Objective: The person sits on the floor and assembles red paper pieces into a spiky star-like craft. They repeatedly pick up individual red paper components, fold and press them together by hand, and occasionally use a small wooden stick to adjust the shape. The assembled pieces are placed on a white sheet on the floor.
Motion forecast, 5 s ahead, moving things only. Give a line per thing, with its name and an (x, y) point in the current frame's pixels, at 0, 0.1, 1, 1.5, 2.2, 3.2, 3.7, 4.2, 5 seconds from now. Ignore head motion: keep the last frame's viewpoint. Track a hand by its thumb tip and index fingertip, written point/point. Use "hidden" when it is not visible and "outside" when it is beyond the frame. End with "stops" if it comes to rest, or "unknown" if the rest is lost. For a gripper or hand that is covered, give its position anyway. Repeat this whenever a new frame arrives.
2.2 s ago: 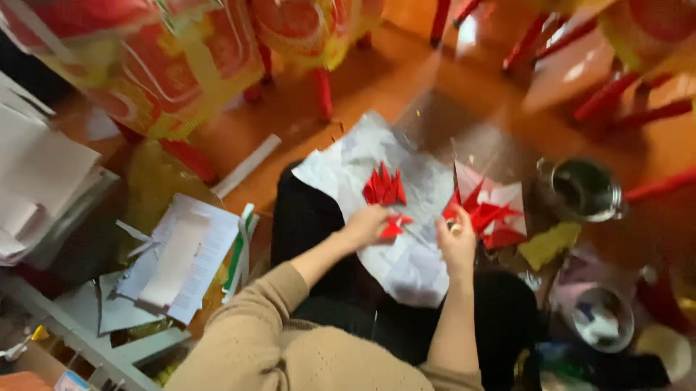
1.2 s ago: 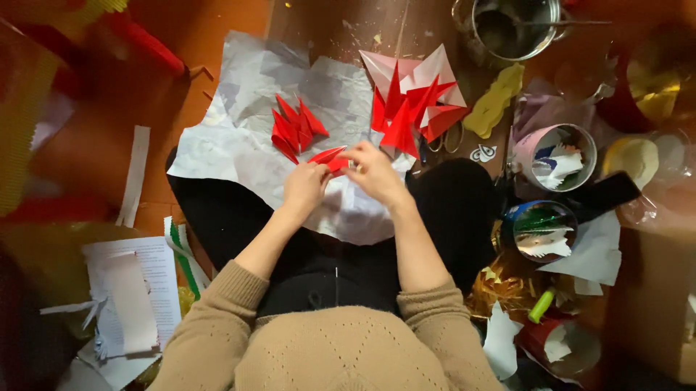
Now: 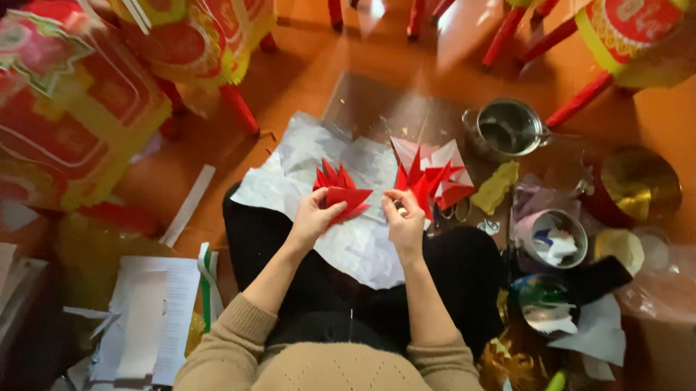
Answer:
small cream stapler: (400, 210) (379, 234) (372, 244) (358, 227) (376, 215) (354, 222) (356, 213) (405, 206) (373, 218)
folded red paper piece: (346, 201) (348, 203) (358, 217) (353, 215) (372, 197) (370, 207) (371, 195) (359, 191) (354, 200)
folded red paper piece: (424, 193) (424, 193) (424, 193) (424, 193) (424, 193) (424, 193) (424, 193) (421, 188) (347, 208)
left hand: (349, 203)/(344, 193) (352, 205)/(347, 194) (352, 215)/(354, 201) (346, 220)/(354, 202) (352, 208)/(352, 211) (339, 216)/(347, 212) (344, 217)/(351, 201) (347, 213)/(345, 197) (345, 200)/(346, 197)
right hand: (383, 202)/(385, 195) (366, 207)/(362, 197) (358, 221)/(359, 214) (342, 227)/(342, 223) (358, 212)/(368, 193) (346, 222)/(349, 221) (349, 211)/(354, 218) (405, 203)/(406, 202) (353, 214)/(355, 210)

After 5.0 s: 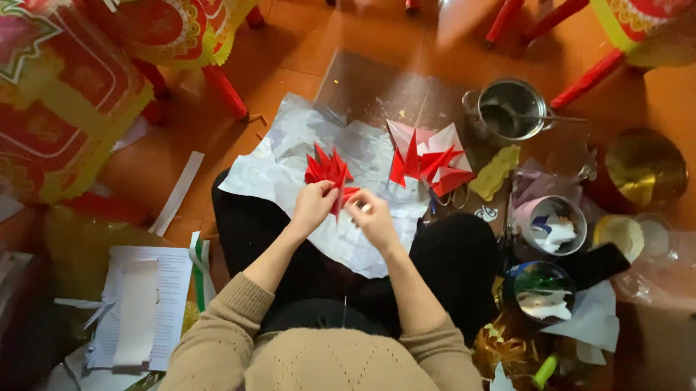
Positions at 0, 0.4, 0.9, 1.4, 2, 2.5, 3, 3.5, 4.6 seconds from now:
small cream stapler: (365, 210) (368, 203) (381, 215) (380, 217) (368, 221) (370, 228) (358, 212) (369, 201) (350, 208)
folded red paper piece: (338, 200) (348, 219) (364, 213) (350, 201) (354, 194) (351, 205) (341, 205) (353, 186) (358, 194)
left hand: (338, 190)/(338, 186) (348, 205)/(350, 204) (331, 220)/(341, 193) (349, 206)/(348, 198) (342, 204)/(341, 198) (345, 201)/(350, 200) (343, 205)/(348, 183) (346, 195)/(344, 171) (338, 199)/(340, 193)
right hand: (344, 205)/(347, 201) (345, 199)/(349, 199) (373, 189)/(376, 191) (370, 187)/(371, 193) (365, 192)/(363, 189) (361, 203)/(364, 202) (340, 217)/(343, 210) (349, 200)/(357, 188) (344, 214)/(345, 202)

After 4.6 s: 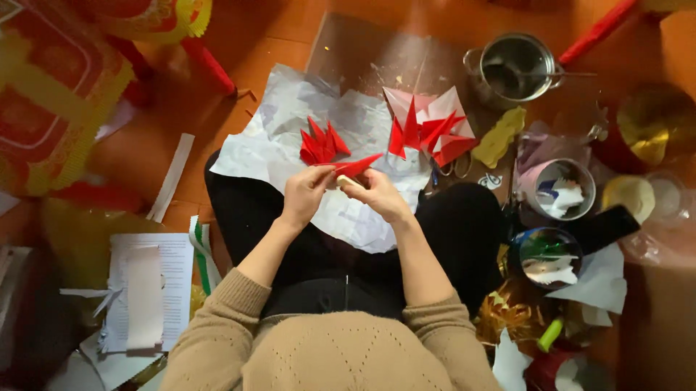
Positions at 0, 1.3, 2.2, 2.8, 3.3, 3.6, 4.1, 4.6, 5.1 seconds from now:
small cream stapler: (347, 182) (422, 157) (386, 163) (393, 173) (384, 159) (380, 171) (376, 189) (373, 195) (366, 181)
folded red paper piece: (355, 167) (344, 152) (344, 152) (344, 152) hidden hidden hidden hidden hidden
folded red paper piece: (412, 128) (415, 129) (361, 195) (368, 184) (345, 172) (353, 161) (361, 156) (358, 171) (349, 173)
left hand: (334, 173)/(337, 167) (412, 131)/(409, 129) (358, 184)/(363, 169) (345, 190)/(349, 185) (348, 171)/(342, 155) (339, 152)/(349, 145) (348, 163)/(347, 160) (357, 161)/(357, 154) (357, 170)/(363, 156)
right hand: (341, 189)/(342, 176) (440, 136)/(428, 144) (367, 161)/(368, 160) (382, 151)/(384, 153) (373, 158)/(373, 137) (362, 159)/(360, 159) (376, 159)/(376, 151) (363, 166)/(364, 162) (344, 178)/(343, 169)

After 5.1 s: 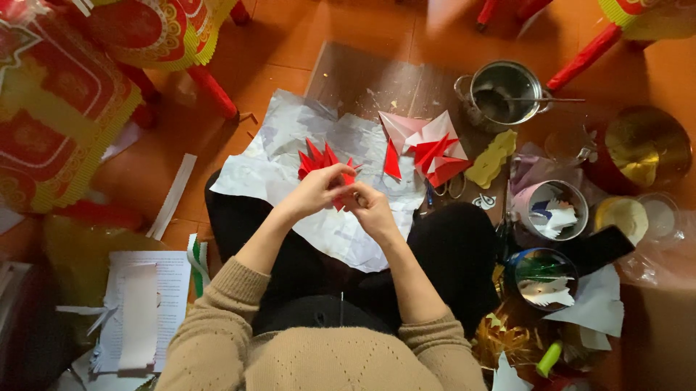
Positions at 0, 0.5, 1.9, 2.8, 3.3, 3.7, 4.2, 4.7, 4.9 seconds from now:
small cream stapler: (360, 202) (372, 192) (348, 197) (380, 180) (382, 176) (383, 179) (350, 217) (361, 229) (363, 227)
folded red paper piece: (345, 193) (360, 170) (357, 185) (333, 190) (333, 190) (333, 190) hidden hidden hidden
folded red paper piece: (391, 161) (391, 161) (391, 161) (391, 152) (383, 148) (382, 150) (339, 193) (331, 199) (338, 199)
left hand: (351, 191)/(357, 177) (347, 188)/(349, 190) (339, 202)/(343, 186) (280, 172)/(358, 194) unknown
right hand: (339, 198)/(338, 190) (353, 186)/(363, 175) (341, 193)/(345, 196) (373, 184)/(381, 163) (374, 178)/(384, 162) (376, 183)/(382, 162) (337, 214)/(333, 191) (345, 204)/(343, 187) (355, 193)/(354, 193)

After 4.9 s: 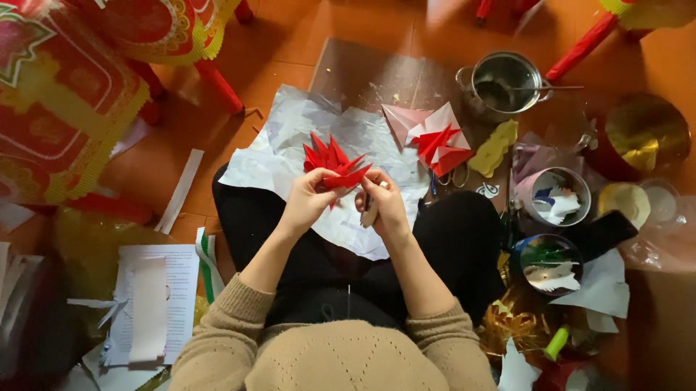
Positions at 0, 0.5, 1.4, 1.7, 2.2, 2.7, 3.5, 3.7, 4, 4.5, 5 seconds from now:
small cream stapler: (370, 210) (372, 206) (355, 201) (367, 192) (375, 186) (352, 190) (350, 181) (383, 163) (395, 153) (362, 191) (369, 189)
folded red paper piece: (402, 121) (402, 121) (402, 121) (402, 121) (402, 121) (402, 121) (402, 121) (402, 121) (402, 122) (327, 143) (321, 161)
left hand: (348, 195)/(345, 177) (338, 188)/(339, 179) (340, 195)/(347, 171) (344, 190)/(344, 158) (343, 183)/(344, 185) (327, 180)/(330, 177) (322, 175)/(325, 170) (307, 170)/(308, 162) (337, 174)/(342, 166) (323, 145)/(320, 133) (311, 161)/(305, 150)
right hand: (362, 177)/(361, 177) (371, 174)/(371, 171) (335, 202)/(337, 196) (343, 191)/(351, 175) (357, 181)/(375, 153) (348, 194)/(347, 179) (349, 176)/(347, 173) (371, 158)/(381, 157) (391, 156)/(392, 141) (358, 168)/(338, 165) (350, 179)/(350, 186)

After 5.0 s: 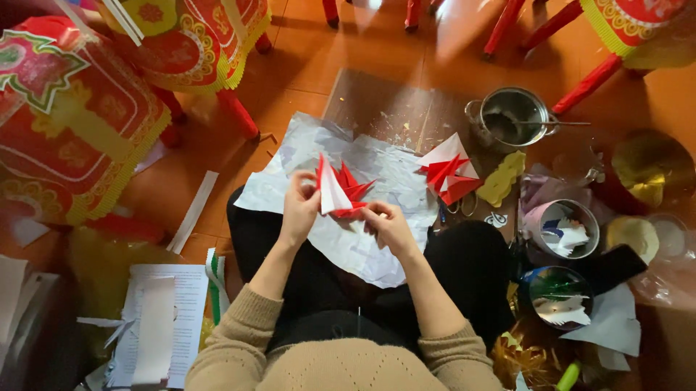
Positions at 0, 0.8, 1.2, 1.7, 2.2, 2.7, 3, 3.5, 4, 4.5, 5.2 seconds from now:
small cream stapler: (380, 218) (377, 239) (379, 248) (369, 228) (379, 220) (384, 210) (361, 220) (358, 225) (404, 196) hidden hidden
folded red paper piece: (333, 190) (362, 205) (360, 220) (351, 219) (363, 200) (357, 198) (362, 197) (367, 209) (353, 211) (353, 211) hidden
folded red paper piece: (439, 174) (439, 174) (439, 174) (439, 174) (439, 174) (439, 174) (439, 174) (439, 174) (439, 174) (449, 159) (346, 202)
left hand: (323, 189)/(317, 178) (345, 207)/(347, 201) (355, 217)/(357, 212) (348, 217)/(354, 200) (353, 219)/(354, 219) (345, 204)/(347, 203) (343, 208)/(345, 202) (350, 230)/(354, 210) (336, 207)/(328, 195) (352, 198)/(353, 192) (344, 197)/(348, 186)
right hand: (361, 208)/(361, 215) (376, 207)/(376, 204) (369, 223)/(371, 218) (352, 234)/(354, 224) (361, 216)/(371, 203) (390, 196)/(378, 196) (356, 223)/(357, 207) (349, 221)/(354, 224) (390, 200)/(396, 191) (434, 188)/(445, 169) (365, 210)/(356, 198)

